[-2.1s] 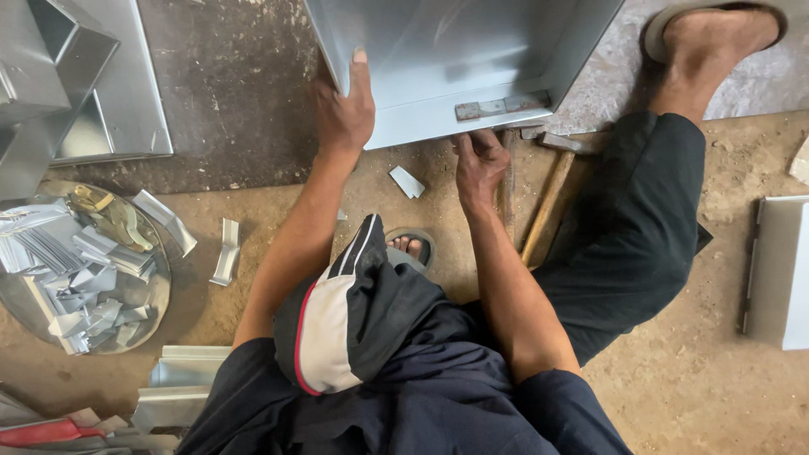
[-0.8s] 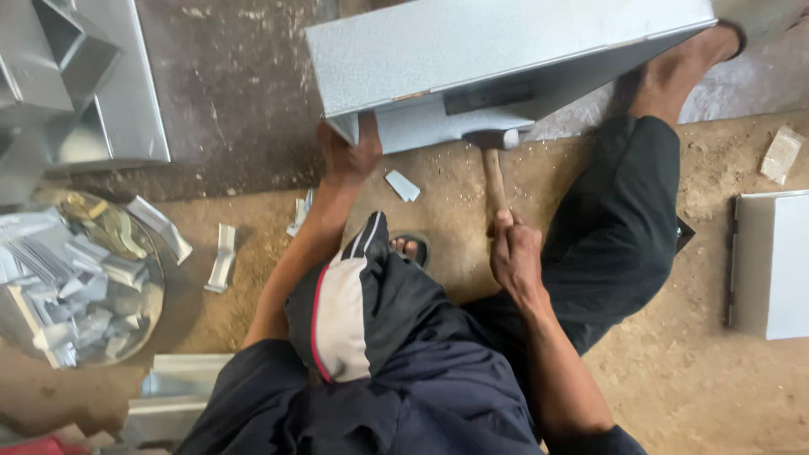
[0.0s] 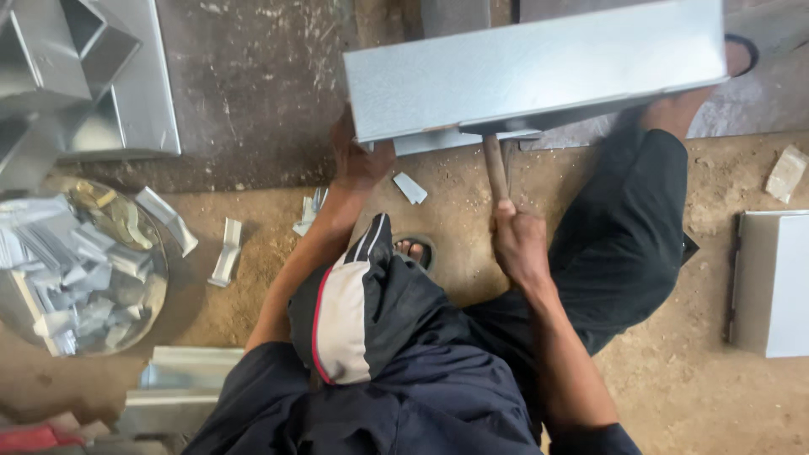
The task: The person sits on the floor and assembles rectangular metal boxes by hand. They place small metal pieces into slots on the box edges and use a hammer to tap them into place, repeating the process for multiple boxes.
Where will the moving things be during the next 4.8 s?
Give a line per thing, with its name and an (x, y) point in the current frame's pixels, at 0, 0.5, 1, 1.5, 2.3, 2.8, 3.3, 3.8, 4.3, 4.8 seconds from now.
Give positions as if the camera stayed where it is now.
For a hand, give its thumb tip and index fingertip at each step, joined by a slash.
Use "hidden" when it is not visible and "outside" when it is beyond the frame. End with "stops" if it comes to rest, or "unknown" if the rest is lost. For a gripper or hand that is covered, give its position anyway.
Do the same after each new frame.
open rectangular sheet-metal box: (531, 76) (528, 72) (498, 76) (496, 75) (535, 76) (490, 82) (533, 67) (486, 78) (478, 77) (498, 75)
wooden-handled hammer: (497, 171) (498, 185) (476, 216) (476, 216) (476, 216) (476, 216) (476, 216) (476, 216) (475, 201) (484, 216)
small flat steel bar: hidden hidden hidden (492, 124) (548, 203) stops
bent sheet-metal strip: (226, 252) (226, 252) (226, 252) (226, 252) (226, 252) (226, 252) (307, 227) hidden hidden hidden
left hand: (385, 115)/(373, 90) (387, 122)/(379, 98) (391, 115)/(379, 89) (384, 102)/(379, 89) (285, 172)/(257, 140) (238, 268)/(212, 247) (301, 235)/(301, 232) (458, 110)/(457, 101) (459, 103)/(455, 95) (459, 107)/(463, 101)
right hand: (497, 201)/(490, 229) (501, 206)/(495, 237) (483, 140)/(484, 129) (490, 129)/(500, 129) (479, 124)/(500, 122) (477, 126)/(489, 120) (487, 139)/(495, 127) (490, 116)/(497, 117) (483, 168)/(493, 170) (482, 236)/(481, 252)

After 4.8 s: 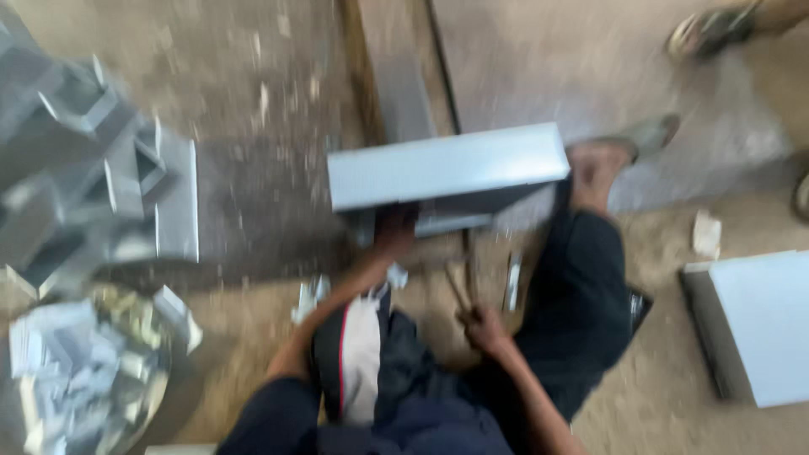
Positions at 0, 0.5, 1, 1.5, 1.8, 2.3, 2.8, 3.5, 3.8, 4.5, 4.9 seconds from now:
open rectangular sheet-metal box: (446, 179) (452, 177) (461, 178) (472, 177) (472, 176) (477, 178) (479, 179) (437, 173) stops
wooden-handled hammer: (458, 291) (472, 260) (456, 253) (458, 251) (451, 246) (505, 268) (464, 261) (487, 300) stops
left hand: (421, 203)/(424, 199) (420, 208)/(420, 209) (421, 217)/(421, 213) (421, 209)/(421, 206) (420, 212)/(421, 204) (420, 213)/(424, 202) (422, 210)/(430, 195) (321, 289)/(318, 280) (229, 336)/(221, 333) (320, 306)/(317, 297) (317, 314)/(313, 304)
right hand: (457, 308)/(459, 323) (474, 284)/(471, 305) (466, 276)/(465, 294) (462, 280)/(463, 287) (457, 269)/(465, 294) (465, 287)/(466, 298) (463, 283)/(466, 316) (420, 161)/(443, 162) (417, 161)/(434, 170) (418, 160)/(433, 161) (418, 165)/(432, 189)

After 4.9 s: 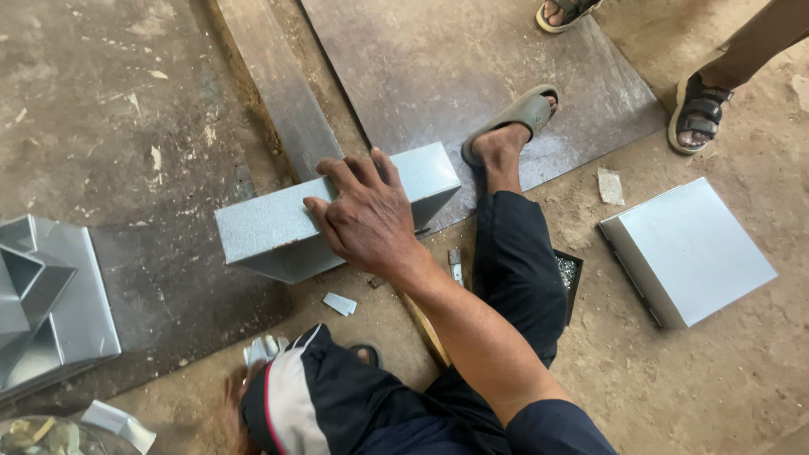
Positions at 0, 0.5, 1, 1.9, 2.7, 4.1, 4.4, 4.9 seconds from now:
open rectangular sheet-metal box: (331, 212) (335, 212) (343, 205) (353, 198) (354, 196) (398, 179) (402, 169) (409, 169)
wooden-handled hammer: (422, 324) (422, 324) (422, 324) (422, 324) (422, 324) (422, 324) (422, 324) (395, 288)
small triangular metal corner piece: (259, 350) (218, 391) hidden hidden hidden hidden hidden hidden
left hand: (270, 371)/(263, 362) (216, 382)/(206, 384) (242, 296)/(256, 289) (273, 253)/(284, 265) (269, 247)/(291, 248) (332, 242)/(327, 240) stops
right hand: (308, 206)/(334, 223) (310, 202)/(327, 197) (312, 207)/(333, 208) (347, 195)/(372, 200) (321, 187)/(347, 196) (391, 164)/(380, 151) (389, 238)/(406, 217) (388, 297)/(395, 291)

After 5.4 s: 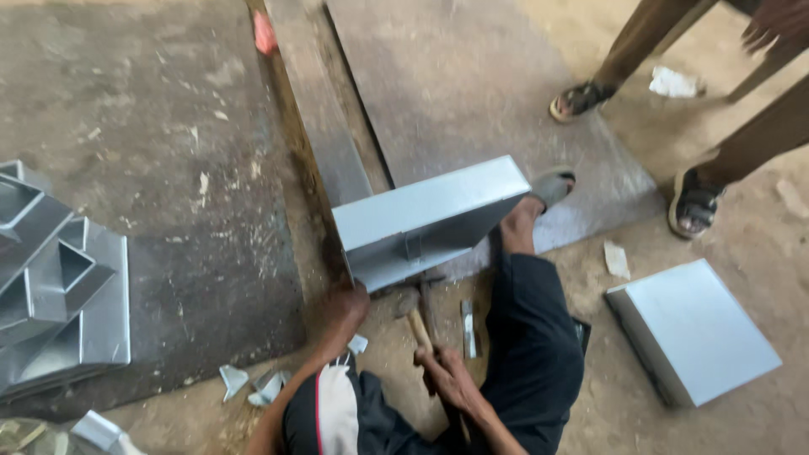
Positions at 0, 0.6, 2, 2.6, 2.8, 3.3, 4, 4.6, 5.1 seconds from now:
open rectangular sheet-metal box: (427, 221) (457, 217) (464, 214) (466, 213) (458, 218) (465, 221) (356, 254) (274, 279) (342, 255)
wooden-handled hammer: (420, 331) (404, 310) (407, 303) (405, 308) (493, 344) (425, 342) (425, 342) hidden hidden
left hand: (357, 278)/(354, 280) (365, 286)/(356, 283) (371, 288)/(356, 281) (367, 287)/(357, 281) (367, 285)/(354, 280) (364, 295)/(362, 293) (377, 303)/(367, 295) (419, 256)/(413, 218) (427, 263)/(427, 230)
right hand: (419, 348)/(422, 364) (414, 325)/(418, 353) (417, 330)/(422, 359) (414, 335)/(421, 367) (445, 359)/(434, 372) (421, 316)/(421, 315) (417, 252)/(416, 266) (379, 287)/(385, 286) (407, 293)/(407, 278)

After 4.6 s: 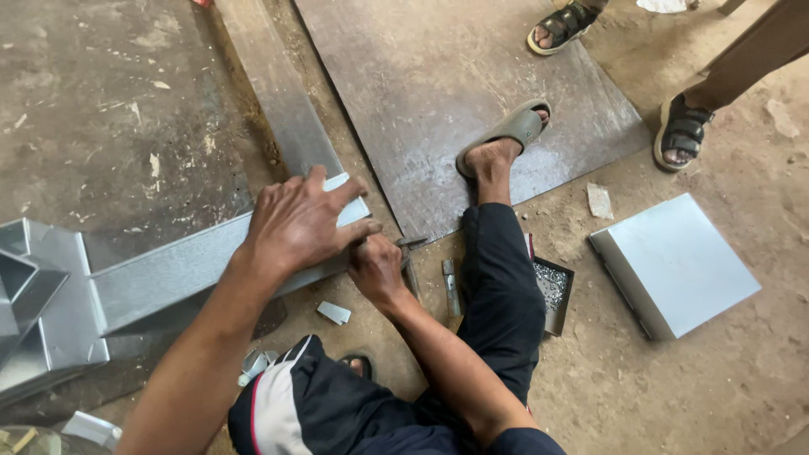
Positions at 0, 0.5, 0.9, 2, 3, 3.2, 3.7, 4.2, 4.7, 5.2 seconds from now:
open rectangular sheet-metal box: (227, 265) (288, 236) (318, 214) (270, 245) (292, 242) (296, 242) (294, 237) (302, 237) (305, 234) (287, 238)
wooden-handled hammer: hidden hidden hidden (400, 295) (391, 284) (390, 281) (387, 288) (407, 296) (394, 311) (392, 315)
left hand: (378, 227)/(369, 185) (388, 233)/(385, 197) (391, 224)/(386, 194) (394, 189)/(389, 178) unknown
right hand: (351, 258)/(357, 257) (385, 260)/(383, 244) (378, 263)/(374, 247) (410, 322)/(416, 330) (399, 297)/(411, 318) (398, 296)/(412, 318) (389, 311)/(404, 323) (406, 320)/(407, 332) (392, 313)/(400, 336) (371, 233)/(389, 190)

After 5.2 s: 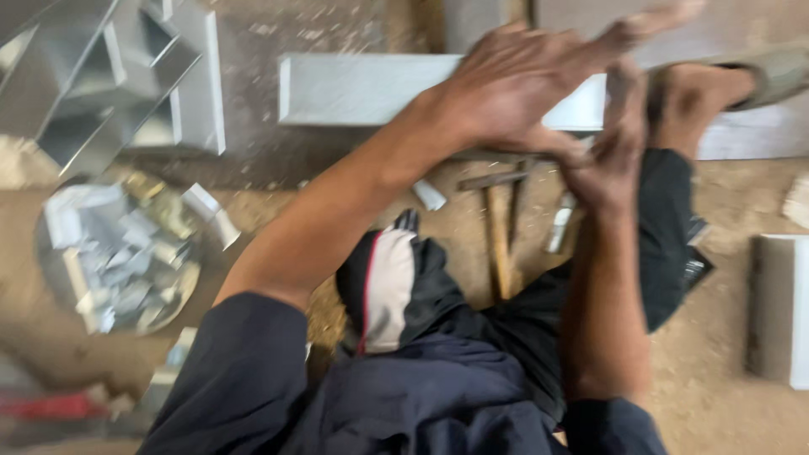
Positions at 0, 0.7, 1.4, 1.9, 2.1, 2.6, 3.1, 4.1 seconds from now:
open rectangular sheet-metal box: (442, 94) (509, 124) (436, 99) (455, 91) (467, 86) (466, 76) (432, 126) (424, 93)
small triangular metal corner piece: (311, 199) (313, 204) (416, 166) (583, 104) (590, 115) (577, 120) (564, 110) (569, 89)
left hand: (576, 159)/(660, 8) (310, 223)/(309, 201) (570, 120)/(549, 110) (598, 104)/(651, 32) (595, 121)/(669, 66) (610, 77)/(683, 18) (334, 215)/(237, 148) (567, 124)/(634, 53)
right hand: (543, 127)/(602, 75) (612, 161)/(614, 148) (560, 124)/(555, 103) (557, 145)/(623, 93) (565, 154)/(615, 112) (580, 150)/(610, 123) (584, 125)/(599, 91) (502, 151)/(509, 139)

